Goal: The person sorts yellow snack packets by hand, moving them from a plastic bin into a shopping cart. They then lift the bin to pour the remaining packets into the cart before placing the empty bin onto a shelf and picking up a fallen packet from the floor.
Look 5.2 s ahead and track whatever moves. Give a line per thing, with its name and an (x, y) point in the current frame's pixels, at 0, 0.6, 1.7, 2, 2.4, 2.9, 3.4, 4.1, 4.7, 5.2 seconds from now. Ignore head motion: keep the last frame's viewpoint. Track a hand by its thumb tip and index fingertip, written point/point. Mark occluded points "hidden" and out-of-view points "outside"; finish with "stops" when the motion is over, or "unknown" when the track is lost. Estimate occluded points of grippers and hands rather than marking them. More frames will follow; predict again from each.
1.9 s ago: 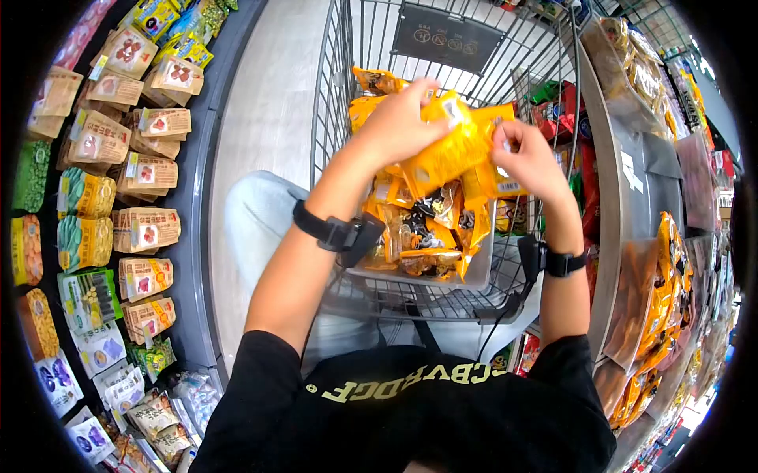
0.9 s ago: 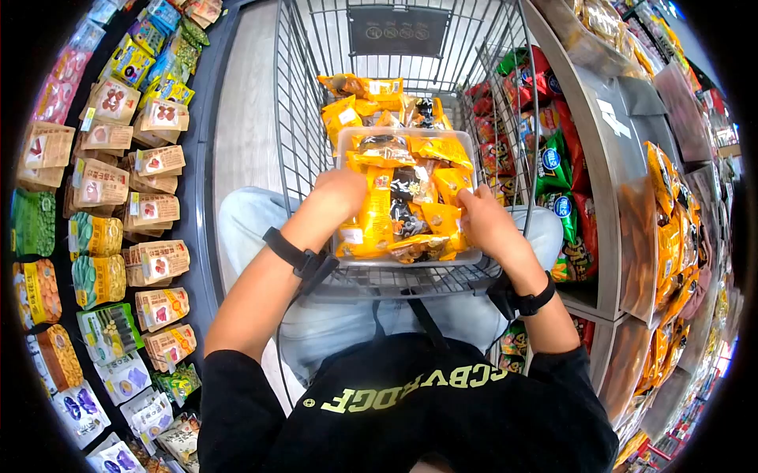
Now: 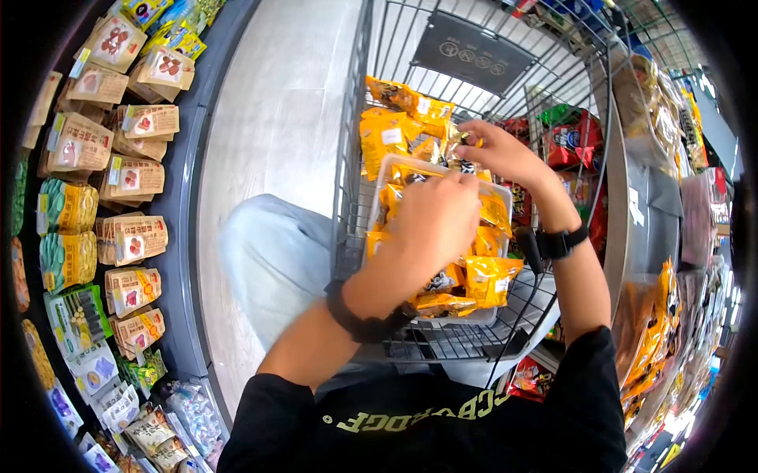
yellow snack packet: (384, 136) (389, 136) (444, 104) (531, 172) (516, 247) (539, 207) (497, 226) (515, 210) (468, 231) (466, 249)
yellow snack packet: hidden hidden (431, 52) (487, 97) (484, 167) (436, 249) (428, 256) stops
yellow snack packet: hidden hidden (417, 80) (518, 167) (540, 268) (601, 238) (510, 217) (440, 193) (435, 211) (432, 228)
left hand: (472, 199)/(462, 192) (476, 186)/(463, 182) (462, 174)/(450, 168) (458, 139)/(435, 115) (482, 175)/(479, 161) (436, 231)/(420, 217) (454, 193)/(455, 173) (408, 169)/(402, 160) (407, 200)/(395, 187) (454, 143)/(446, 141)
right hand: (459, 148)/(459, 132) (381, 143)/(401, 145) (458, 84)/(463, 86) (556, 170)/(543, 160) (554, 246)/(545, 236) (576, 232)/(570, 223) (539, 241)/(539, 240) (558, 233)/(557, 232) (514, 246)/(522, 220) (497, 255)/(500, 223)

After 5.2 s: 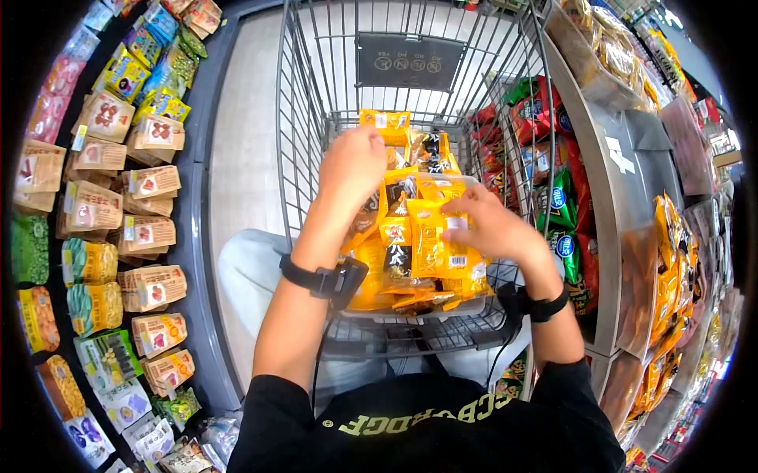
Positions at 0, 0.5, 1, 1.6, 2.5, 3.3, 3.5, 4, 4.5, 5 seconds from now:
yellow snack packet: hidden (420, 153) (417, 139) (412, 104) (411, 235) (406, 249) (404, 245) (405, 244) hidden hidden
yellow snack packet: (432, 151) (438, 155) (437, 151) (441, 108) (493, 167) (455, 192) (453, 192) (458, 193) (462, 187) (462, 187)
left hand: (381, 142)/(379, 143) (352, 130)/(352, 125) (356, 133)/(353, 126) (366, 133)/(354, 125) (398, 223)/(376, 175) (396, 281)/(403, 238) (397, 277)/(407, 235) (406, 273)/(404, 228) (425, 198)/(424, 185) (406, 205)/(402, 199)
right hand: (454, 234)/(452, 204) (439, 156)/(444, 154) (435, 136)/(435, 123) (442, 99)/(452, 96) (525, 178)/(520, 171) (468, 220)/(475, 183) (468, 221)/(454, 186) (479, 217)/(468, 201) (443, 154)/(434, 138) (380, 153)/(390, 156)

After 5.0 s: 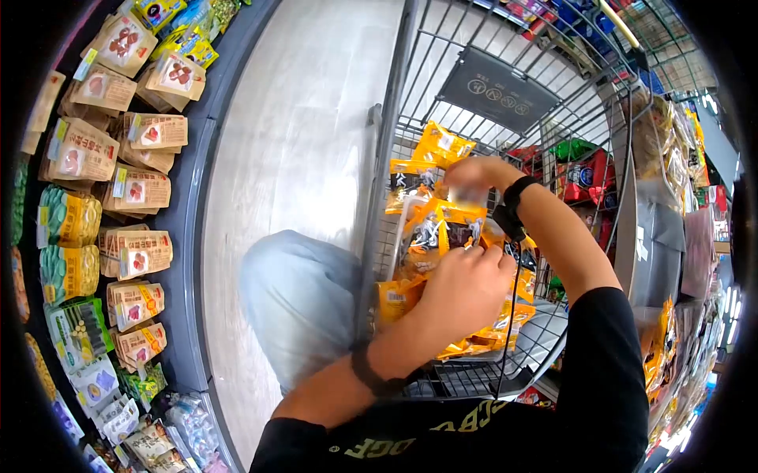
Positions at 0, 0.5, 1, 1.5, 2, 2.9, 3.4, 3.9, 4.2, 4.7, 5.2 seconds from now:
yellow snack packet: (410, 183) (414, 176) (465, 140) (581, 248) (505, 305) (502, 305) (502, 305) (502, 305) (502, 305) (502, 305) hidden
yellow snack packet: hidden hidden (447, 154) (536, 258) (473, 299) (488, 308) (485, 307) stops
yellow snack packet: (443, 147) (443, 147) (443, 147) (443, 147) (443, 147) (443, 147) (441, 147) (455, 156) (546, 189) (540, 330) (525, 314)
left hand: (497, 280)/(496, 273) (497, 276)/(496, 270) (488, 255)/(488, 250) (538, 288)/(534, 247) (486, 299)/(477, 258) (509, 299)/(506, 279) (499, 267)/(502, 249) (496, 255)/(498, 242) (497, 247)/(502, 231) (451, 241)/(417, 215) (435, 248)/(409, 245)
right hand: (442, 183)/(447, 185) (423, 180)/(427, 180) (485, 133)/(487, 139) (610, 275)/(607, 271) (536, 325)/(535, 325) (550, 293)/(559, 273) (468, 155)/(458, 150) (453, 162)/(451, 160) (551, 189)/(552, 187) (529, 310)/(580, 265) (541, 281)/(535, 263)

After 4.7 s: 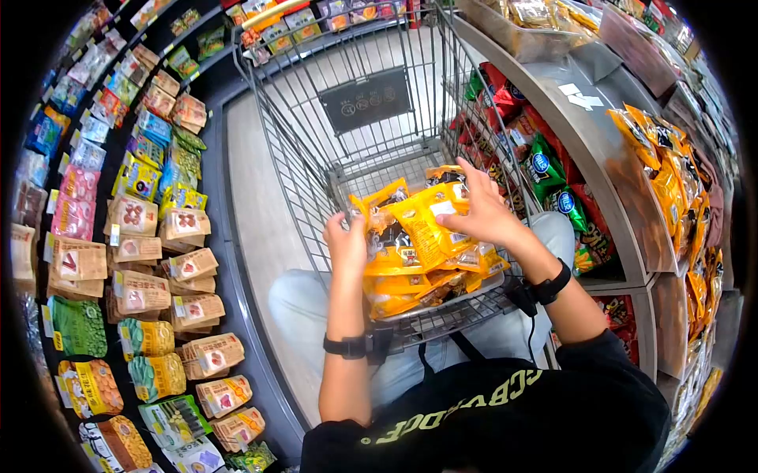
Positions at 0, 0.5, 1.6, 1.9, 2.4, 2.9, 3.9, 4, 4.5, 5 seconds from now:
clear plastic bin: (424, 248) (424, 248) (419, 244) (431, 196) (532, 72) (584, 36) (597, 78) (600, 81) stops
yellow snack packet: (434, 221) (433, 222) (629, 63) stops
left hand: (358, 212)/(339, 212) (366, 225)/(364, 237) (367, 217)/(373, 233) (349, 148)/(363, 168) outside outside (574, 2)/(571, 23) (577, 7)/(567, 22) (577, 47)/(553, 59) (595, 84)/(586, 85)
right hand: (444, 218)/(466, 156) (453, 193)/(472, 187) (468, 205)/(472, 212) (500, 151)/(494, 158) (655, 44)/(620, 47) (665, 34)/(654, 40) (671, 87)/(659, 89) (663, 93)/(655, 97) (662, 97)/(656, 100) (688, 108)/(680, 102)

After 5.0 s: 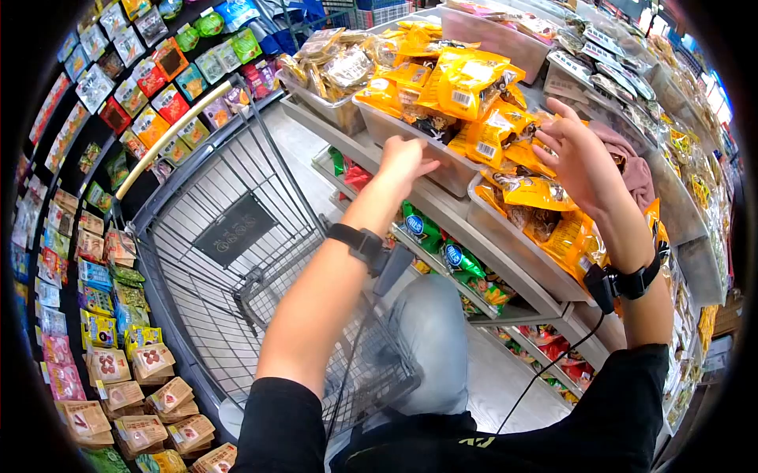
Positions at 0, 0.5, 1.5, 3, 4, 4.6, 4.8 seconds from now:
yellow snack packet: (469, 83) (469, 83) (469, 83) (469, 83) (441, 92) (451, 97) (447, 99)
left hand: (424, 136)/(420, 136) (254, 263)/(260, 257) (258, 318)/(255, 307) (260, 321)/(258, 311) (266, 322)/(263, 311) stops
right hand: (548, 118)/(543, 101) (387, 352)/(371, 313) (329, 305)/(331, 299) (416, 203)/(426, 175) (421, 160)/(399, 127) (441, 145)/(441, 113) (436, 149)/(442, 128)

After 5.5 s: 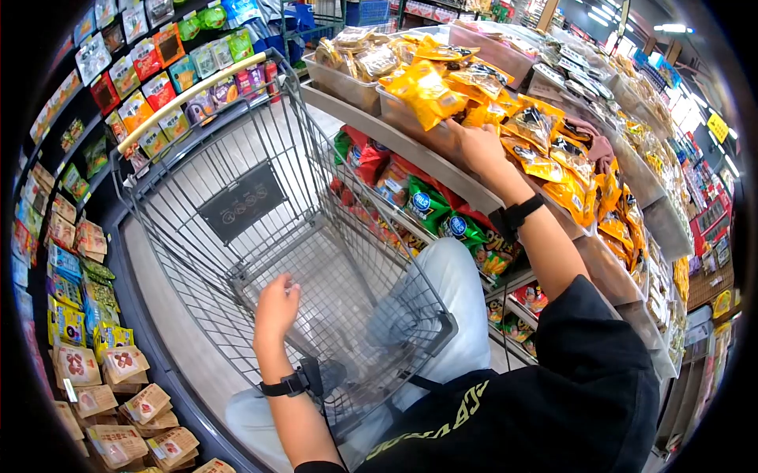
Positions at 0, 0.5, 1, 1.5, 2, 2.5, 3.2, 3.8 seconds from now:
wire shopping cart: (300, 254) (300, 254) (294, 274) (273, 270) (245, 257) (212, 282) (198, 277) (215, 204)
yellow snack packet: (424, 95) (347, 268) (347, 268) (347, 268) (347, 268) (347, 268) (348, 264) (393, 196)
left hand: (296, 284)/(289, 275) (298, 283)/(290, 274) (274, 380)/(263, 372) (200, 332)/(206, 335) (171, 290)/(171, 299) (152, 286)/(154, 296) (138, 284)/(140, 291) (165, 263)/(168, 270)
right hand: (463, 136)/(449, 120) (406, 202)/(405, 194) (413, 277)/(408, 250) (355, 264)/(359, 235) (373, 247)/(375, 250) (373, 294)/(375, 295) (359, 279)/(355, 271) (429, 196)/(423, 207)

